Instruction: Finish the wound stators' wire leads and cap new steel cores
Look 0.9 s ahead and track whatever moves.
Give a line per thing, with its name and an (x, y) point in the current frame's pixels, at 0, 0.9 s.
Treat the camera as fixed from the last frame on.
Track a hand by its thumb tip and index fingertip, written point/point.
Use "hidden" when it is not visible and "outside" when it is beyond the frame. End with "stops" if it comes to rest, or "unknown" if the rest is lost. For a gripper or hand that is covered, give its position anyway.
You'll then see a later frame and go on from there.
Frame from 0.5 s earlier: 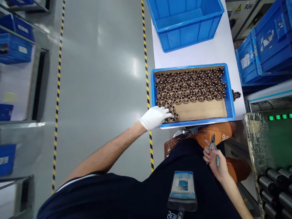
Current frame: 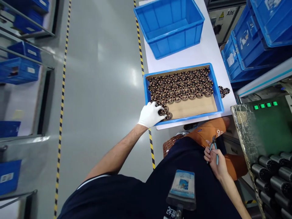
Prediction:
blue-handled cutting pliers: (214, 148) outside
right hand: (211, 149)/(207, 142) outside

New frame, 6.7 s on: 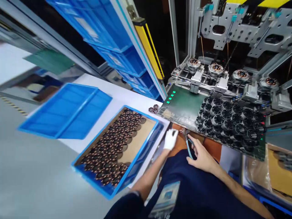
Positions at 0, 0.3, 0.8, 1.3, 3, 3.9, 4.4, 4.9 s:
blue-handled cutting pliers: (188, 143) (179, 140) (189, 122) stops
copper-wound stator: (194, 63) (194, 63) (194, 63) (197, 64) (181, 97) stops
copper-wound stator: (216, 68) (216, 68) (216, 68) (215, 69) (186, 101) stops
copper-wound stator: (270, 82) (270, 82) (270, 82) (270, 82) (270, 82) (264, 84) (260, 85) (243, 74)
left hand: (183, 137)/(180, 134) (179, 145)/(179, 143) (185, 121)/(182, 119) (198, 66)/(199, 63) (191, 93)/(191, 91) (243, 78)/(240, 77) unknown
right hand: (189, 158)/(188, 135) (179, 156)/(181, 133) (203, 154)/(197, 138) (219, 74)/(222, 72) (222, 83)/(220, 84) (270, 87)/(272, 87) (252, 88)/(255, 87) (238, 86)/(242, 89)

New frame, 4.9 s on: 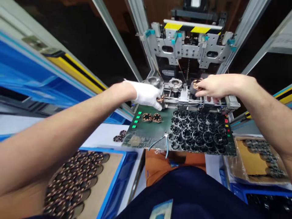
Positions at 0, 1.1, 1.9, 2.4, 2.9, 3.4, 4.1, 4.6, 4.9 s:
copper-wound stator: (197, 86) hidden (152, 116) stops
black-capped steel core: hidden hidden (184, 137) (152, 81) (155, 85) (159, 89) (155, 89) (157, 125) (159, 129)
black-capped steel core: hidden hidden (200, 138) (188, 85) (187, 87) (187, 92) (182, 91) (188, 118) (189, 121)

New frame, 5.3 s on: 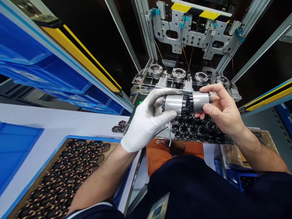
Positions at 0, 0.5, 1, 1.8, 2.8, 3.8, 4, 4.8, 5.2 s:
black-capped steel core: (174, 105) (152, 48) (153, 63) (157, 71) (156, 68) stops
black-capped steel core: (200, 102) (183, 60) (179, 69) (177, 74) (180, 73) stops
black-capped steel core: hidden hidden hidden hidden (202, 121) (187, 69) (184, 70) (208, 89) (210, 104)
black-capped steel core: hidden hidden hidden hidden (232, 124) (222, 79) (219, 80) (241, 90) (261, 99)
left hand: (180, 114)/(177, 92) (158, 71)/(151, 44) (157, 72)/(153, 62) (163, 87)/(157, 65) (205, 125)/(203, 120) (197, 73)/(190, 60) (197, 79)/(187, 64) (221, 98)/(212, 76) (225, 113)/(215, 95)
right hand: (199, 108)/(199, 92) (178, 70)/(181, 56) (177, 78)/(175, 68) (174, 87)/(173, 71) (224, 129)/(227, 126) (214, 84)/(217, 71) (212, 86)/(215, 75) (232, 101)/(234, 84) (243, 115)/(246, 96)

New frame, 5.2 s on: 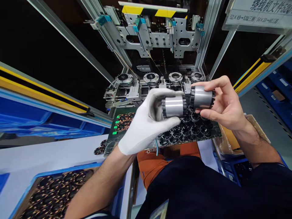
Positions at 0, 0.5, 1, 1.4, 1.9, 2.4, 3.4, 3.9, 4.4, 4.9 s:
blue-handled cutting pliers: (156, 145) (156, 145) (156, 145) (156, 145) (156, 145) (156, 145) (156, 145) (152, 139) (138, 140) (123, 142)
black-capped steel core: (174, 107) (176, 112) (178, 98) (176, 66) (174, 74) (176, 80) (176, 77) stops
black-capped steel core: (203, 98) (199, 109) (200, 96) (199, 68) (197, 73) (197, 74) stops
left hand: (184, 116)/(175, 98) (184, 123)/(178, 95) (184, 108)/(178, 84) (177, 73)/(176, 62) (174, 79)/(175, 70) (181, 92)/(178, 73) (151, 84)/(153, 75) (145, 144)/(144, 141) unknown
right hand: (199, 115)/(202, 93) (195, 124)/(193, 97) (197, 111)/(196, 88) (196, 75)/(194, 66) (197, 79)/(194, 71) unknown

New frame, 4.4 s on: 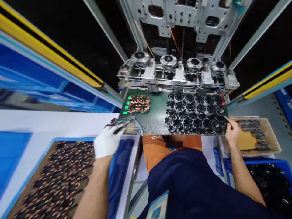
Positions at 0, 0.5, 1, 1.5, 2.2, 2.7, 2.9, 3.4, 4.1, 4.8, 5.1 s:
blue-handled cutting pliers: (149, 125) (133, 123) stops
bunch of bare steel cores: hidden hidden hidden hidden (253, 127) (256, 129) (264, 136) (225, 169) (239, 171) (241, 175) (239, 177)
bunch of black plastic end caps: hidden hidden hidden hidden hidden (242, 173) (247, 175) (252, 188) (265, 193) (268, 197) (261, 195)
right hand: (225, 121)/(227, 118) (233, 125)/(234, 119) (250, 170)/(257, 171) (242, 168)/(247, 169) (233, 166)/(237, 165) (239, 169)/(241, 168) (244, 171)/(247, 171) (253, 180)/(255, 179) (262, 189)/(256, 180) (259, 201)/(266, 186) (253, 190)/(257, 185)

